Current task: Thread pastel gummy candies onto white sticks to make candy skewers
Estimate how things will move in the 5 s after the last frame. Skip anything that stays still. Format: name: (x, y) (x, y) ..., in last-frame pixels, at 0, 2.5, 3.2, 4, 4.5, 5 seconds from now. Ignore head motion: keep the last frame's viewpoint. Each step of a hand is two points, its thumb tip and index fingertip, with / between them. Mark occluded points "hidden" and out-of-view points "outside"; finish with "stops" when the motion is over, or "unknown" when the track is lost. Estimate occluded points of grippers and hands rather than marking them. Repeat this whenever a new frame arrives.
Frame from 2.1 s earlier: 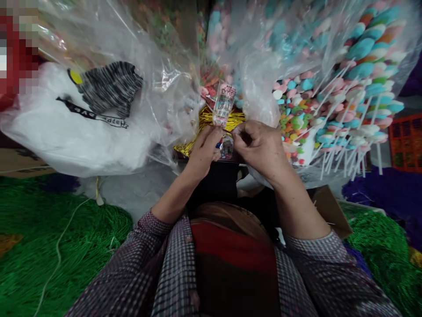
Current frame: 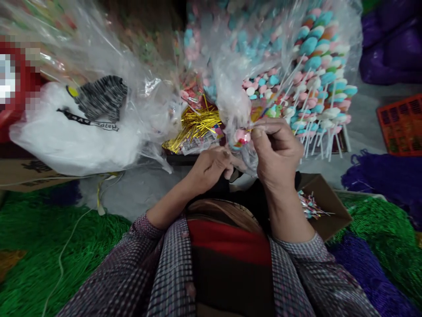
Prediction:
wrapped pastel candy skewer: (262, 119) (319, 211) hidden hidden hidden hidden
clear printed candy wrapper: hidden hidden (239, 136) (256, 150) (259, 145) (252, 139)
left hand: (227, 143)/(234, 174) (211, 131)/(207, 134) (243, 144)/(237, 130) (249, 149)/(238, 154) (254, 147)/(236, 158) (241, 132)/(232, 151)
right hand: (252, 131)/(248, 136) (345, 215)/(351, 216) (251, 139)/(247, 142) (269, 153)/(268, 160) (276, 143)/(272, 163) (278, 118)/(274, 146)

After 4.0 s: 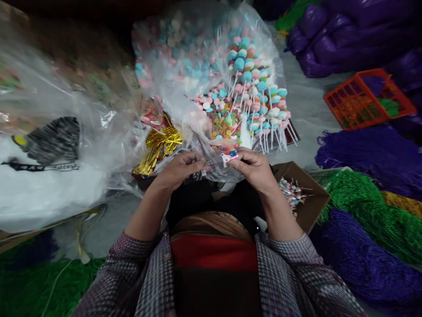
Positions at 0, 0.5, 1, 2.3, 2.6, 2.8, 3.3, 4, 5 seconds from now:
clear printed candy wrapper: (216, 160) (218, 155) (210, 151) (198, 150) (205, 154) (208, 155) (207, 154) (218, 158) (212, 152)
blue, white and yellow candy skewer: hidden hidden hidden (241, 128) (242, 148) (244, 148) (245, 150) (230, 108) (250, 134)
left hand: (208, 161)/(203, 166) (212, 158)/(202, 170) (199, 147)/(198, 164) (188, 150)/(190, 160) (198, 156)/(201, 164) (200, 158)/(201, 166) (197, 160)/(202, 163) (211, 160)/(206, 169) (199, 153)/(202, 161)
right hand: (226, 161)/(230, 166) (229, 151)/(235, 167) (223, 130)/(232, 153) (257, 140)/(257, 139) (268, 150)/(264, 151) (273, 151)/(268, 151) (276, 153)/(272, 153) (243, 143)/(242, 144) (262, 157)/(259, 158)

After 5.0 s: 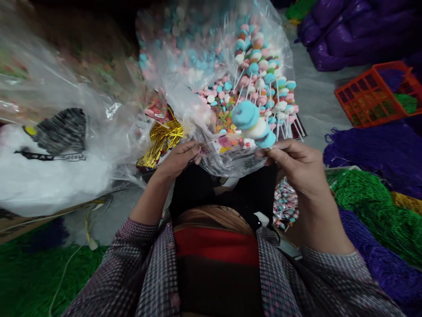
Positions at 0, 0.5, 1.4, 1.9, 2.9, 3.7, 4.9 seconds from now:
clear printed candy wrapper: (215, 145) (211, 151) (215, 155) (217, 151) (218, 155) (205, 151) (220, 151)
blue, white and yellow candy skewer: (255, 127) (252, 150) (254, 145) (255, 151) (253, 157) (245, 163) hidden
left hand: (202, 146)/(204, 154) (203, 151)/(205, 158) (207, 156)/(208, 161) (209, 153)/(209, 157) (213, 157)/(213, 161) (204, 136)/(215, 150) (223, 161)/(228, 154)
right hand: (265, 151)/(263, 151) (281, 158)/(278, 157) (283, 158)/(284, 157) (285, 168)/(283, 164) (290, 162)/(287, 165) (272, 169)/(267, 170) unknown

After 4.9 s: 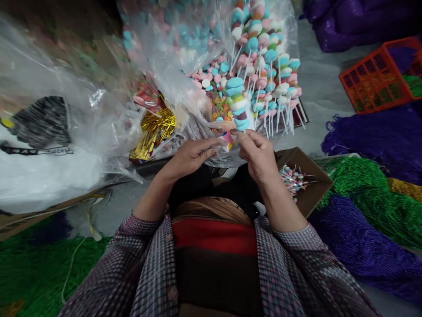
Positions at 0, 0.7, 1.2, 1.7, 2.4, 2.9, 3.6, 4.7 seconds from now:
clear printed candy wrapper: (216, 141) (215, 142) (211, 137) (215, 144) (217, 145) (219, 145) (220, 147) (226, 152)
blue, white and yellow candy skewer: hidden (239, 128) (262, 130) (253, 148) (267, 146) (257, 148) (253, 151) (241, 154)
left hand: (219, 151)/(224, 143) (218, 147)/(214, 148) (202, 137)/(208, 143) (211, 142)/(214, 145) (211, 143)/(213, 147) (213, 144)/(215, 149) (214, 144)/(215, 149) (234, 163)/(232, 155)

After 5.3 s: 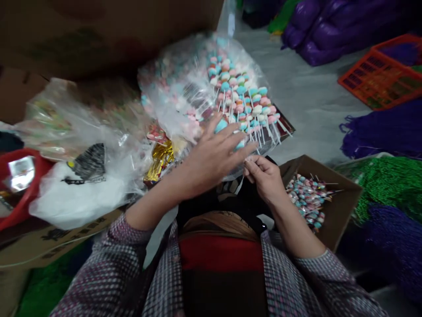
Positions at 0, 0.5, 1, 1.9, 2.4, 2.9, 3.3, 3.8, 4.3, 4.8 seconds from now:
clear printed candy wrapper: (203, 106) (191, 113) (199, 121) (200, 133) (205, 134) (222, 121) (219, 118) (228, 130) (230, 135) (232, 139)
blue, white and yellow candy skewer: (231, 135) (221, 152) (215, 149) (207, 141) (211, 149) (222, 131) (218, 127) (225, 136) (228, 140) (229, 144)
left hand: (238, 158)/(249, 154) (212, 112)/(232, 117) (223, 135)/(223, 150) (219, 143)/(220, 154) (194, 117)/(210, 114) (221, 151)/(228, 144) (220, 148)/(224, 146) (220, 151)/(221, 153) (220, 161)/(220, 149) (223, 164)/(222, 151)
right hand: (244, 159)/(242, 165) (236, 176)/(232, 178) (221, 184)/(218, 180) (219, 177)/(215, 177) (221, 181)/(219, 186) (221, 168)/(218, 169) (216, 167)/(214, 169) (222, 153)/(216, 152) (222, 152)/(221, 155) (221, 152)/(225, 156)

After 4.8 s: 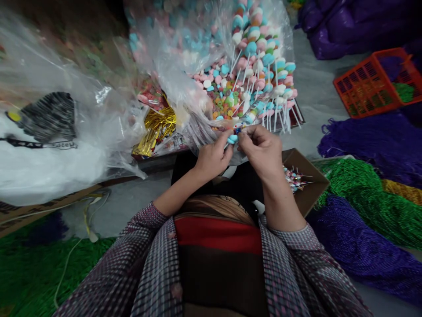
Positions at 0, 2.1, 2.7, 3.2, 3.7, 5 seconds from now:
clear printed candy wrapper: (250, 118) (242, 114) (256, 108) (230, 97) (215, 124) (217, 115)
blue, white and yellow candy skewer: (245, 124) (237, 121) (246, 117) (231, 104) (218, 130) (223, 124)
left hand: (231, 146)/(232, 131) (228, 138)/(230, 127) (234, 133)/(241, 123) (230, 133)/(234, 116) (208, 86)/(214, 83) (201, 107)/(203, 93)
right hand: (237, 132)/(239, 138) (238, 135)/(234, 133) (232, 140)/(231, 139) (228, 142)/(223, 144) (230, 154)/(232, 166) (227, 145)/(223, 150)

